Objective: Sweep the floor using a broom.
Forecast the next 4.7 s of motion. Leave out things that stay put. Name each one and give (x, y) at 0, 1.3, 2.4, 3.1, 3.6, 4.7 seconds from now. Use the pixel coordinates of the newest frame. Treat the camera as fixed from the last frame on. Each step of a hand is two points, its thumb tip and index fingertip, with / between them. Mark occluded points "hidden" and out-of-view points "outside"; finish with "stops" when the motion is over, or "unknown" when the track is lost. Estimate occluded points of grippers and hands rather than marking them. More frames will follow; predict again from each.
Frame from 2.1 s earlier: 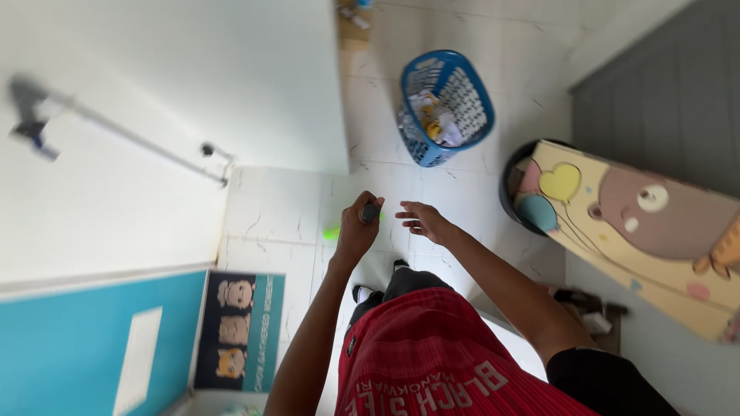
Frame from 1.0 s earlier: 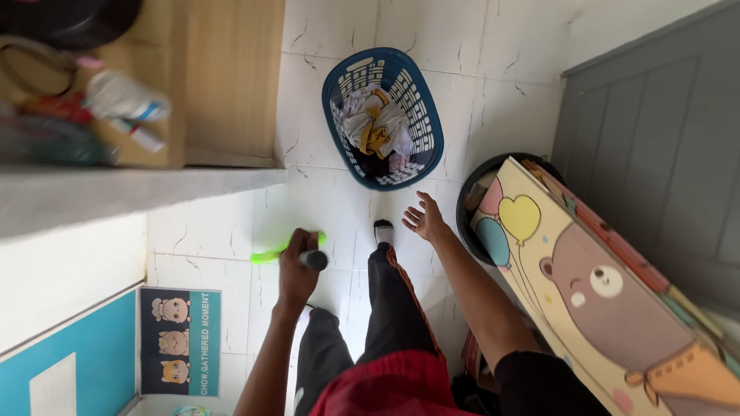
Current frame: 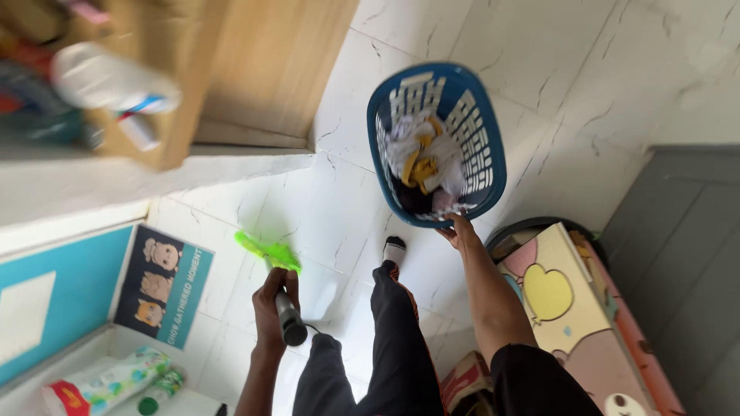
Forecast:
green broom with grey handle: (277, 283) outside (65, 374) (75, 372) outside outside
blue laundry basket with clothes: (436, 146) (231, 253) (165, 175) (153, 178) stops
left hand: (292, 273)/(291, 285) outside (69, 390)/(82, 395) (80, 400)/(92, 399) outside outside
right hand: (446, 218)/(459, 209) (287, 251)/(292, 252) (251, 193)/(253, 185) (243, 188)/(255, 191) (222, 273)/(226, 262) outside

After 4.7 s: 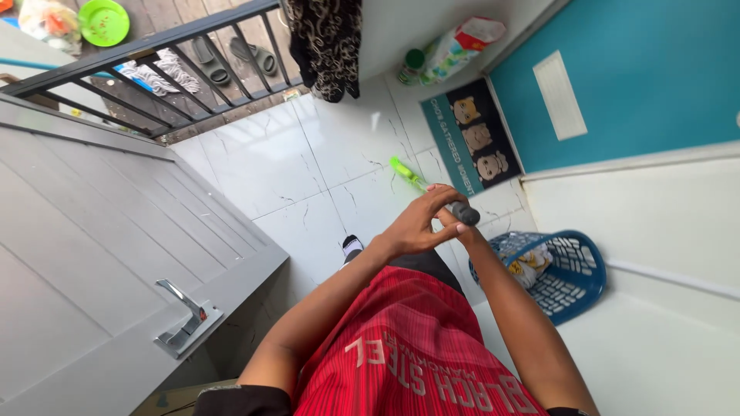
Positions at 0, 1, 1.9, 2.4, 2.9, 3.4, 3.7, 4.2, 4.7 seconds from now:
green broom with grey handle: (430, 192) (340, 101) (150, 108) (138, 91) (128, 60) (76, 20) (79, 32) (63, 20) (19, 50)
left hand: (463, 228)/(463, 203) (346, 80)/(345, 100) (67, 67)/(87, 84) (43, 45)/(71, 64) outside outside outside/(51, 4) outside/(30, 6) outside
right hand: (428, 204)/(428, 190) (347, 112)/(346, 125) (185, 137)/(190, 139) (179, 127)/(184, 127) (184, 93)/(200, 101) (128, 70)/(103, 55) (119, 64)/(116, 64) (100, 59)/(92, 59) (67, 77)/(66, 81)

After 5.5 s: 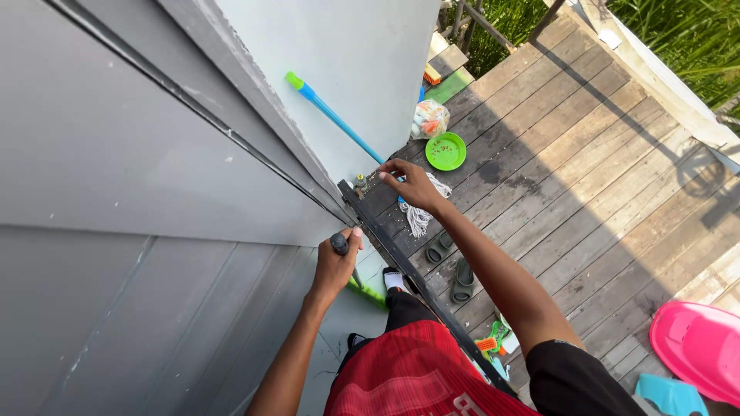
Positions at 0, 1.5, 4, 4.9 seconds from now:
green broom with grey handle: (354, 273) (364, 240) (355, 242) (357, 245)
string mop with blue handle: (364, 147) (430, 123) (395, 100) (383, 114)
left hand: (359, 231)/(358, 251) (370, 206)/(370, 227) (364, 222)/(367, 242) (366, 224)/(369, 244)
right hand: (381, 176)/(382, 170) (446, 42)/(443, 76) (399, 42)/(403, 59) (376, 77)/(389, 78)

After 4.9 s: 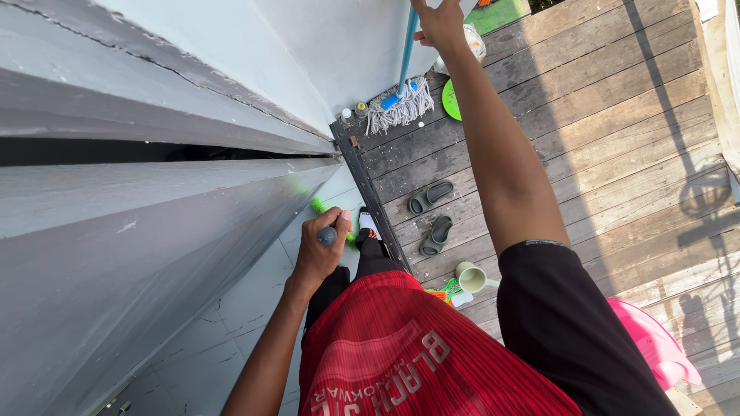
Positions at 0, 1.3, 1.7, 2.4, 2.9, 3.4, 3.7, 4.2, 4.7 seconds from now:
green broom with grey handle: (331, 231) (320, 247) (331, 236) (330, 274) (395, 321) (478, 343) (584, 333) (548, 222) (414, 202)
string mop with blue handle: (408, 46) (407, 54) (408, 52) (395, 64) stops
left hand: (348, 210)/(345, 230) (335, 230)/(334, 248) (351, 216)/(349, 233) (347, 242)/(340, 255) outside (511, 413)/(551, 391) (589, 395)/(642, 356) (571, 325)/(588, 253) (511, 302)/(523, 247)
right hand: outside outside (395, 1)/outside (397, 178)/(409, 164) (380, 271)/(365, 241) (563, 283)/(527, 278) outside/(666, 296) (561, 198)/(545, 206) (409, 208)/(411, 200)

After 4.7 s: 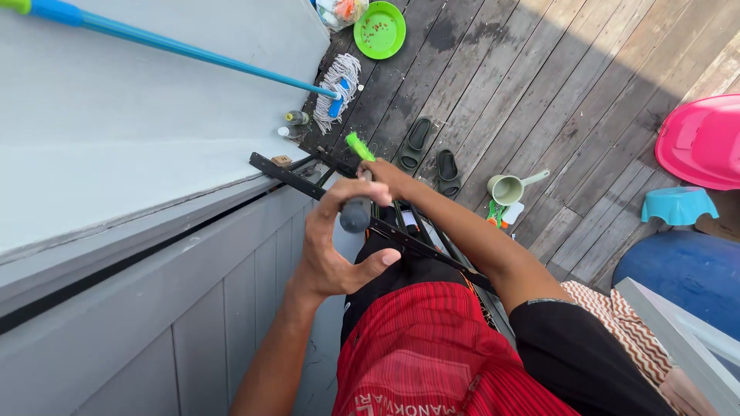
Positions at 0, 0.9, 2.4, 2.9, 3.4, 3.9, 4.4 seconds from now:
green broom with grey handle: (364, 176) (374, 125) (409, 148) (402, 154) (433, 133) (445, 142) (489, 94)
left hand: (399, 255)/(378, 191) (389, 150)/(372, 162) (430, 153)/(412, 177) (421, 154)/(402, 178) (470, 123)/(453, 137) (506, 127)/(486, 140) (510, 159)/(484, 168)
right hand: (364, 184)/(360, 176) (374, 134)/(376, 129) (402, 158)/(403, 156) (396, 169)/(400, 166) (427, 148)/(423, 141) (428, 163)/(424, 156) (480, 81)/(479, 71)

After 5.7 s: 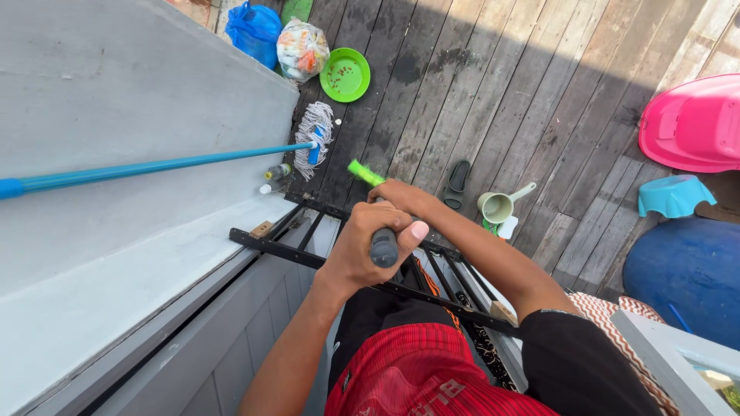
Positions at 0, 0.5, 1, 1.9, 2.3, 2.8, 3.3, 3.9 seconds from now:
green broom with grey handle: (378, 206) (401, 163) (429, 214) (364, 400) outside outside outside outside
left hand: (424, 230)/(405, 241) (401, 224)/(381, 233) (454, 383)/(409, 381) outside outside outside outside outside
right hand: (379, 213)/(371, 205) (404, 141)/(404, 135) (425, 162)/(430, 159) (357, 282)/(370, 269) (333, 384)/(340, 366) outside outside outside

